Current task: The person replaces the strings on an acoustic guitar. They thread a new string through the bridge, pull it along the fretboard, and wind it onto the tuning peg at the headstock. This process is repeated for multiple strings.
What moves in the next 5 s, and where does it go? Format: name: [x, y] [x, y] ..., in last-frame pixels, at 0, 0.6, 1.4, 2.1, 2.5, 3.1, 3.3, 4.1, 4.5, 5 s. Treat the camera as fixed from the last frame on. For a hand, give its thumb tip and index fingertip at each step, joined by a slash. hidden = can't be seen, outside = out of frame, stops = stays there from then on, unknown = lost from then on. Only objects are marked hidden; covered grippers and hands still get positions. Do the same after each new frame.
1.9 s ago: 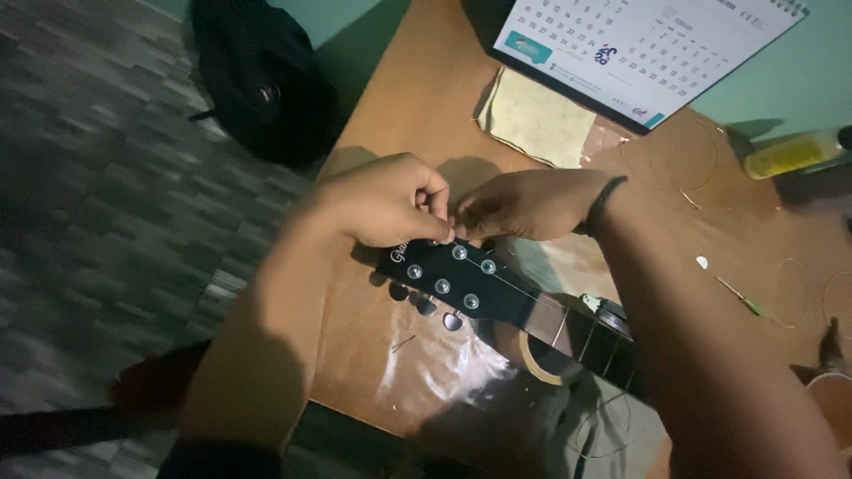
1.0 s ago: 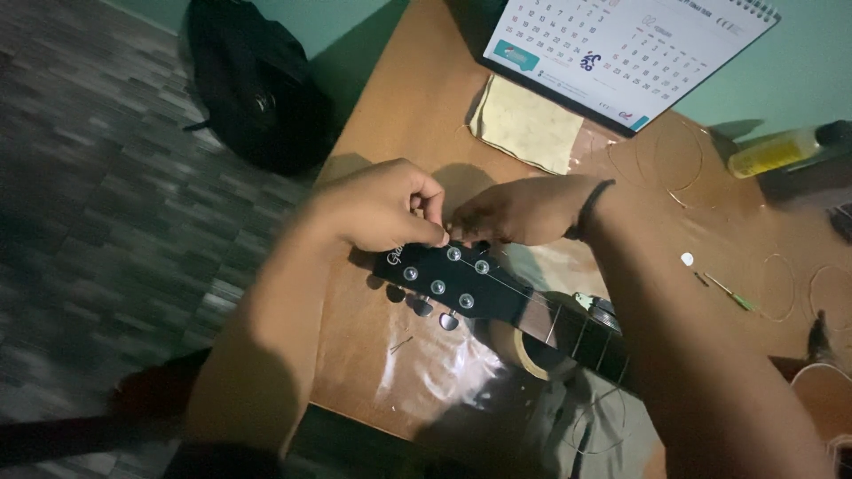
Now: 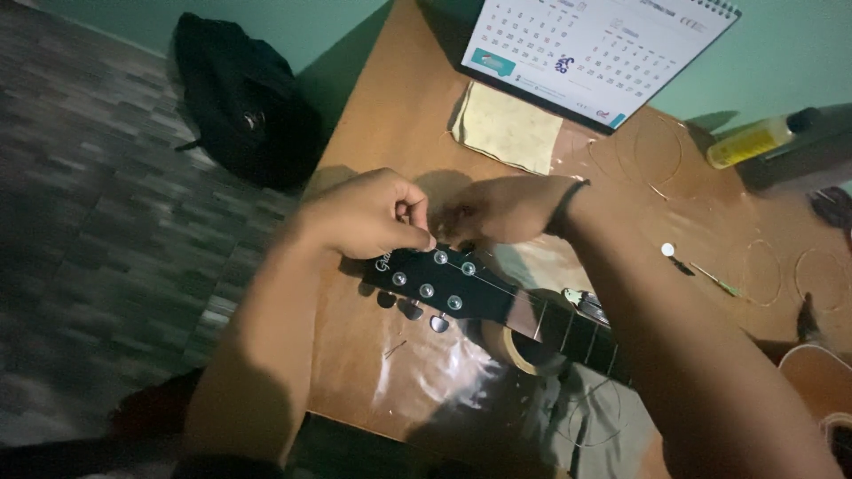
coiled silver guitar string: [587, 414] [587, 414] hidden hidden hidden hidden hidden outside outside outside
left hand: [436, 245]/[416, 248] [441, 246]/[416, 247] [456, 240]/[431, 243] [703, 418]/[701, 366] [808, 478]/[778, 394] outside [603, 451]/[570, 430] outside outside outside
right hand: [438, 224]/[465, 250] [455, 249]/[460, 250] [675, 405]/[677, 357] outside outside outside outside outside outside outside

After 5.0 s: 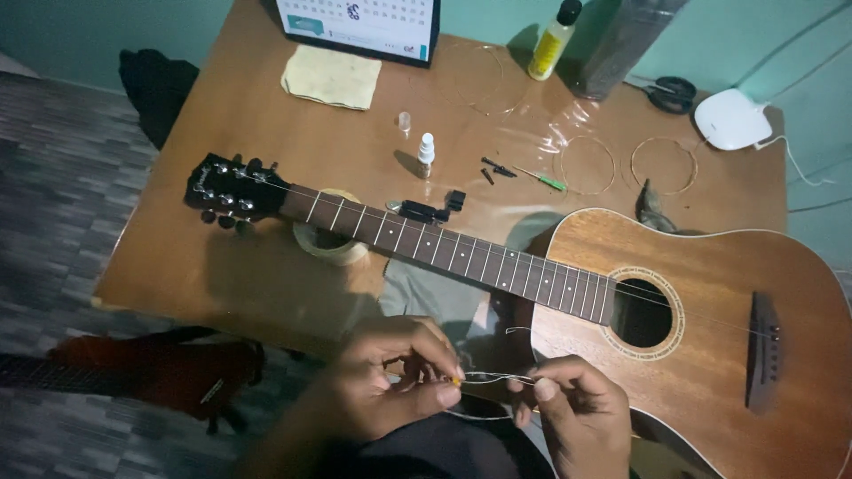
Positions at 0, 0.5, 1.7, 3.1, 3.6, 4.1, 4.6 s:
left hand: [456, 392]/[454, 380] [462, 388]/[450, 379] [477, 400]/[496, 396] [458, 366]/[452, 351] [454, 341]/[447, 341] [447, 384]/[461, 348] [443, 386]/[456, 348]
right hand: [534, 381]/[531, 383] [522, 393]/[525, 390] [512, 396]/[527, 374] [518, 390]/[516, 361] [560, 390]/[544, 393] [570, 347]/[553, 362] [559, 352]/[538, 358]

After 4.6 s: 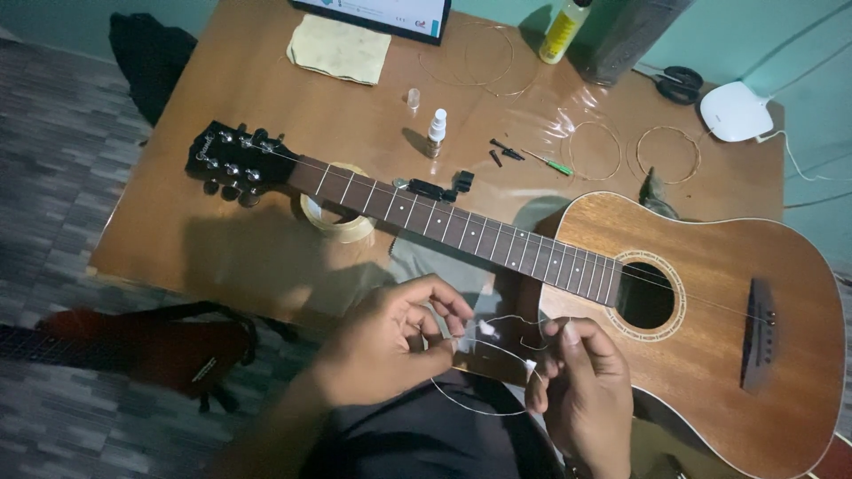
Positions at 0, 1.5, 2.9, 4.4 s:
coiled silver guitar string: [485, 366] [485, 359] [487, 356] [481, 348]
left hand: [455, 358]/[469, 322] [457, 331]/[456, 331] [482, 360]/[435, 348] [449, 309]/[447, 330]
right hand: [568, 329]/[546, 335] [524, 339]/[510, 336] [506, 353]/[542, 302] [522, 346]/[522, 351]

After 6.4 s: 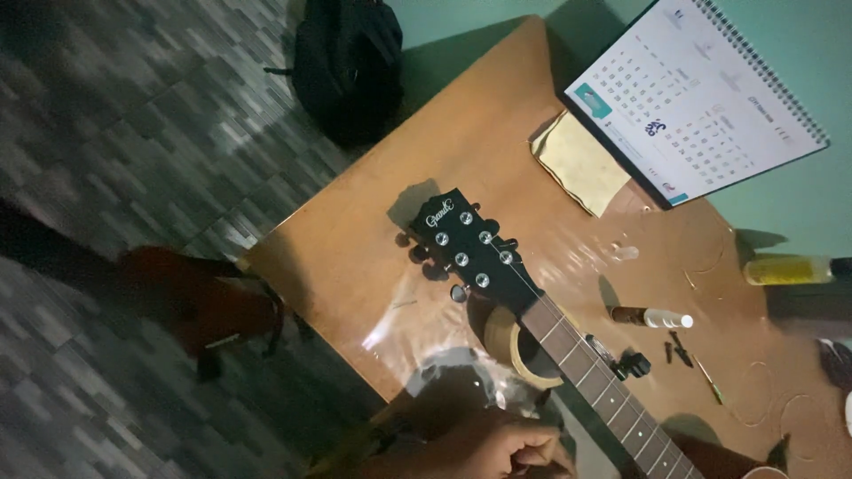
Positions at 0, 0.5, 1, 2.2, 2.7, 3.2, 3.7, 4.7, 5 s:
left hand: outside/[518, 467] [563, 465]/[506, 436] [574, 453]/[532, 463] outside outside outside outside outside outside

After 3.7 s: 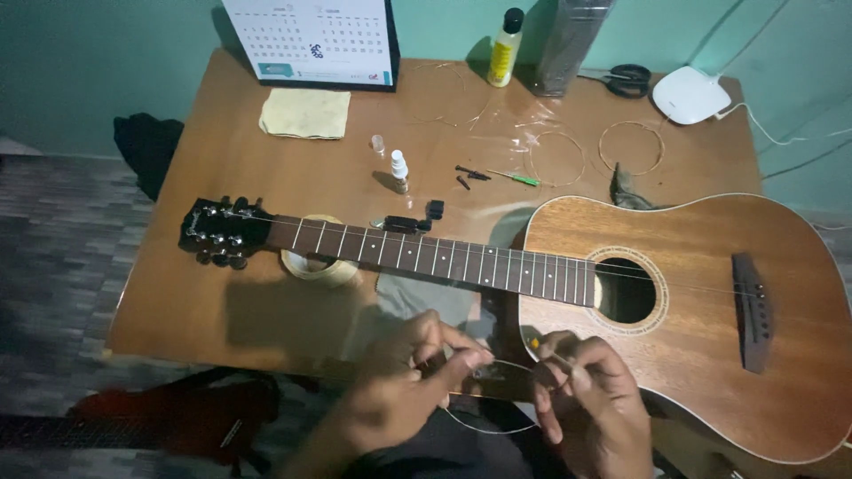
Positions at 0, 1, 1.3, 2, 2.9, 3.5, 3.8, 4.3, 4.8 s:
coiled silver guitar string: [493, 389] [514, 386] [502, 397] [477, 365] [495, 370] [500, 371] [494, 367] [506, 376] [482, 392]
left hand: [473, 354]/[430, 368] [488, 389]/[457, 394] [479, 384]/[442, 385] [422, 320]/[409, 345] [482, 369]/[444, 388] [479, 360]/[435, 383] [476, 355]/[430, 378] [478, 351]/[448, 368] [458, 340]/[419, 360]
right hand: [569, 373]/[567, 384] [519, 361]/[552, 377] [533, 379]/[525, 358] [621, 370]/[573, 346] [512, 369]/[537, 416] [526, 370]/[526, 393] [519, 356]/[545, 350] [521, 374]/[525, 381] [611, 360]/[558, 334]

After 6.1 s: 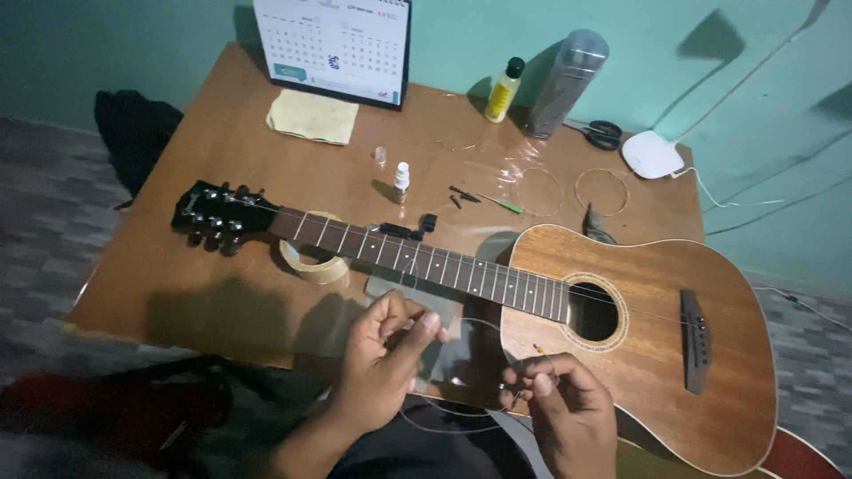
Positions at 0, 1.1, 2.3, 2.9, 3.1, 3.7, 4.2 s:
coiled silver guitar string: [459, 379] [497, 370] [543, 346] [546, 350] [545, 351] [548, 353] [548, 357]
left hand: [428, 319]/[394, 339] [376, 292]/[409, 336] [545, 308]/[544, 322] [559, 319]/[553, 336] [565, 322]/[548, 346] [566, 325]/[558, 337] [565, 331]/[562, 342]
right hand: [540, 380]/[529, 376] [642, 397]/[643, 375] [724, 346]/[721, 343] [699, 348]/[705, 340] [707, 357]/[711, 347] [718, 356]/[712, 352] [709, 351]/[709, 358]

